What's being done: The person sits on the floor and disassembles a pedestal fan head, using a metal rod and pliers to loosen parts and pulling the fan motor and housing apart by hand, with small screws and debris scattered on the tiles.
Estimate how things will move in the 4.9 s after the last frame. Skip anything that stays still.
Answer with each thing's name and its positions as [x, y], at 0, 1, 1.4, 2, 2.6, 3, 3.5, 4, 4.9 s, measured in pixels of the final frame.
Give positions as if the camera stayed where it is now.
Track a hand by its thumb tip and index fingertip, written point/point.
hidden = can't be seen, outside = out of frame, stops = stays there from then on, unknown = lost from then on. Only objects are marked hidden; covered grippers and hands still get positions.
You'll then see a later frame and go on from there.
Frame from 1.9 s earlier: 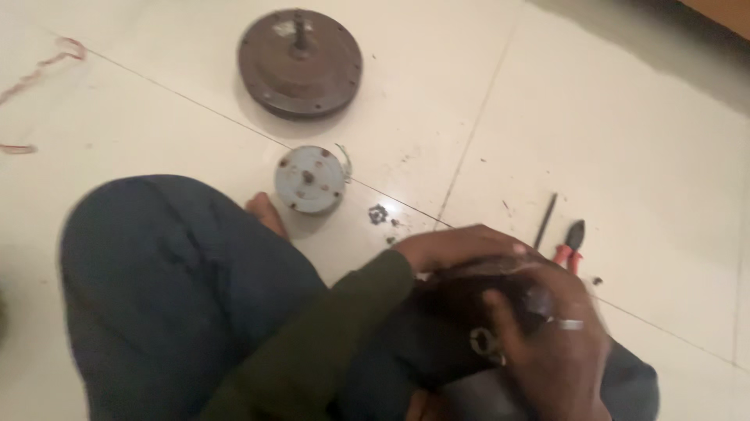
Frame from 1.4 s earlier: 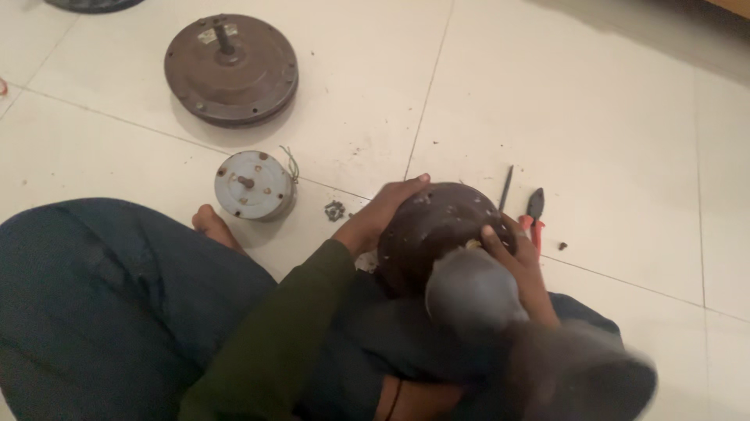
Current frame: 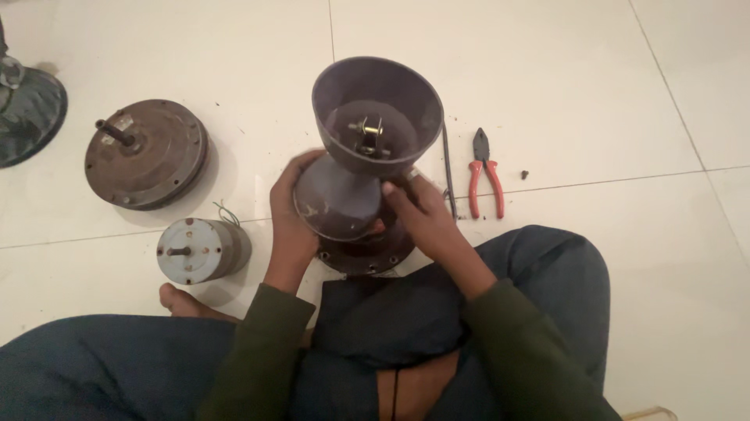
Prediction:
dark brown fan motor with downrod and canopy cups: [357, 193] [359, 194] [353, 202] [356, 208] [352, 201] [377, 214] [412, 249] [400, 264] [389, 278]
left hand: [338, 186]/[325, 149] [312, 181]/[309, 168] [305, 201]/[302, 211] [305, 205]/[306, 213] [323, 178]/[315, 157] [335, 197]/[322, 189] [338, 164]/[357, 166] [396, 187]/[432, 178] [406, 207]/[437, 205]
right hand: [385, 190]/[389, 170] [431, 214]/[431, 188] [432, 208]/[435, 192] [423, 209]/[429, 191] [431, 198]/[427, 186] [373, 176]/[372, 169] [348, 187]/[350, 177] [408, 227]/[397, 205] [417, 252]/[402, 225]

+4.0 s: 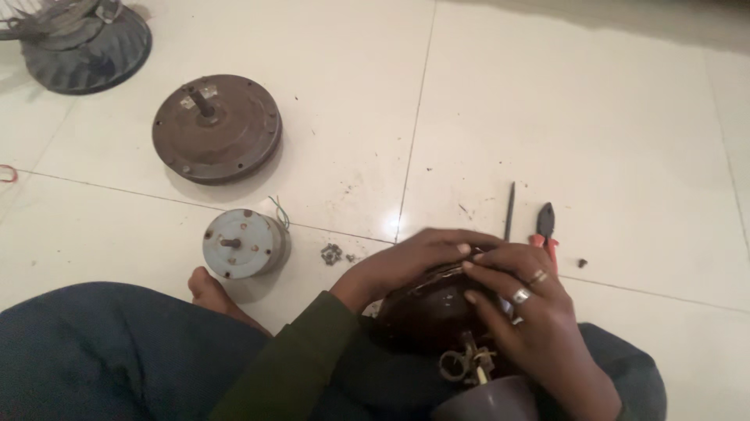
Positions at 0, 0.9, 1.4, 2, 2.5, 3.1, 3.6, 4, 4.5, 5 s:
dark brown fan motor with downrod and canopy cups: [451, 327] [439, 341] [443, 348] [470, 291] [460, 223] [453, 189] [436, 174] [437, 182] [447, 195] [453, 196]
left hand: [471, 246]/[502, 245] [480, 272]/[508, 278] [478, 269]/[506, 276] [440, 215]/[448, 210] [416, 174]/[417, 166] [381, 227]/[372, 187] [453, 206]/[405, 138] [426, 166]/[408, 151] [403, 159]/[422, 170] [403, 177]/[418, 163]
right hand: [472, 292]/[469, 267] [474, 321]/[471, 290] [463, 309]/[471, 287] [493, 254]/[497, 239] [518, 204]/[518, 197] [495, 222]/[497, 211] [466, 231]/[486, 215] [480, 237]/[492, 221] [484, 234]/[497, 222] [434, 209]/[458, 174]

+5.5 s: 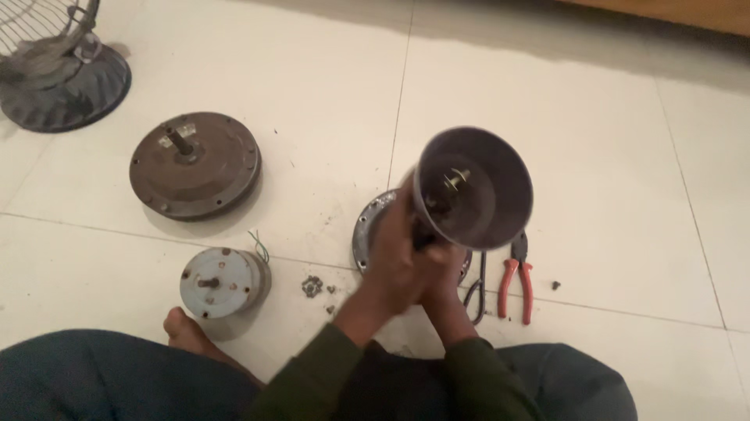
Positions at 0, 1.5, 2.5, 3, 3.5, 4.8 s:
dark brown fan motor with downrod and canopy cups: [436, 222] [429, 241] [430, 226] [417, 224] stops
red-handled pliers: [517, 269] [515, 261] [528, 236] [528, 232] [538, 238] [656, 319]
left hand: [443, 243]/[420, 174] [409, 211]/[410, 158] [460, 235]/[458, 176] [512, 248]/[464, 174] [527, 275]/[471, 164] [639, 378]/[647, 380]
right hand: [410, 230]/[419, 208] [494, 273]/[510, 264] [517, 252]/[527, 235] [524, 244]/[532, 223] [553, 267]/[576, 171] [685, 345]/[727, 276]

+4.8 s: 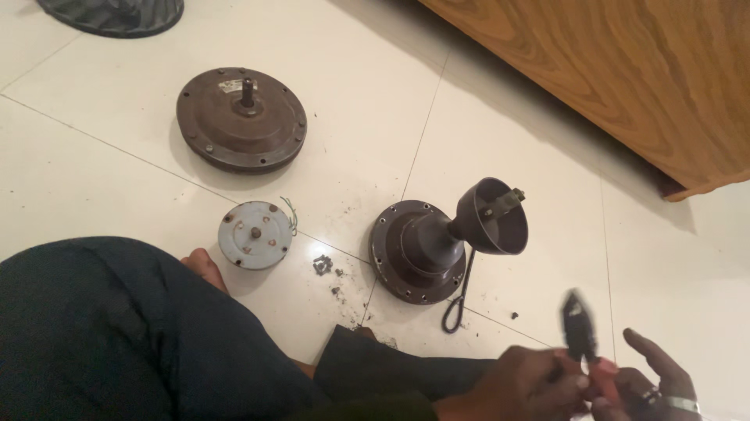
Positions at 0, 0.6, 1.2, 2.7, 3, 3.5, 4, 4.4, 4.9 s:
dark brown fan motor with downrod and canopy cups: [436, 240] [436, 240] [436, 240] [436, 240] [436, 240] [415, 235] [422, 238] [420, 235] [419, 232]
red-handled pliers: [586, 357] [564, 273] [536, 245] [538, 242] [535, 241] [537, 252] [519, 275] [536, 248] [557, 203]
left hand: [589, 387]/[586, 395] [546, 317]/[540, 310] [546, 288]/[543, 293] [547, 268]/[527, 293] [537, 264]/[530, 282] [493, 214]/[487, 199] [488, 227]/[509, 203] [476, 219]/[483, 175] [479, 223]/[479, 175]
right hand: [597, 382]/[633, 336] [591, 301]/[596, 266] [560, 259]/[558, 228] [572, 250]/[541, 267] [550, 257]/[536, 280] [553, 290]/[527, 299] [520, 297]/[495, 308] [557, 256]/[538, 301] [575, 209]/[624, 251]

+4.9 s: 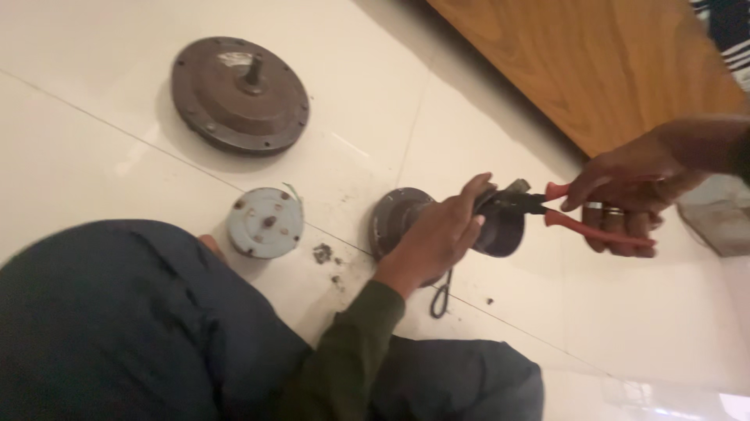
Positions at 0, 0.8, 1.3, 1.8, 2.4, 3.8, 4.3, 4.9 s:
dark brown fan motor with downrod and canopy cups: [422, 225] [429, 229] [390, 222] [386, 225] [387, 247] [391, 279] [399, 305] [403, 309]
red-handled pliers: [551, 205] [491, 282] [461, 280] [474, 274] stops
left hand: [480, 219]/[483, 174] [415, 212]/[413, 191] [366, 213]/[363, 187] [357, 201]/[355, 188] [353, 217]/[349, 208] [361, 203]/[378, 215] [373, 209]/[402, 241] [374, 212]/[403, 244]
right hand: [563, 211]/[602, 250] [478, 291]/[460, 293] [450, 278]/[457, 284] [432, 231]/[427, 226] [423, 254]/[423, 256] [406, 233]/[402, 223] [415, 264]/[409, 249] [424, 265]/[418, 245]

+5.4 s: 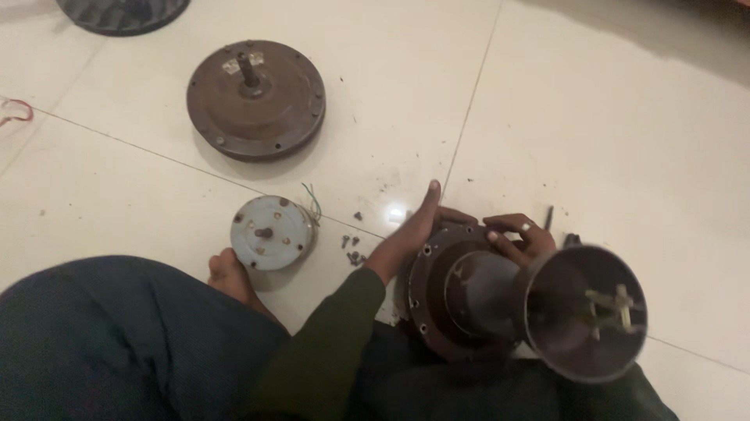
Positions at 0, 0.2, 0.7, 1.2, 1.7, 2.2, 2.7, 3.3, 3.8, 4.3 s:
dark brown fan motor with downrod and canopy cups: [492, 296] [484, 291] [460, 298] [464, 299] [457, 294] [463, 288] [461, 296] [477, 284] [455, 273] [452, 274]
left hand: [436, 181]/[477, 223] [445, 166]/[480, 220] [447, 178]/[473, 228] [441, 178]/[472, 231] [436, 176]/[470, 228] [435, 176]/[468, 224] [440, 186]/[471, 228] [449, 181]/[460, 215] [383, 258]/[377, 258] [383, 255]/[372, 258]
right hand: [490, 233]/[486, 218] [493, 237]/[489, 230] [492, 252]/[492, 235] [493, 232]/[498, 213] [527, 287]/[539, 266] [486, 289]/[490, 263] [476, 298]/[481, 269] [501, 296]/[511, 269] [501, 281]/[507, 257] [496, 271]/[507, 244]

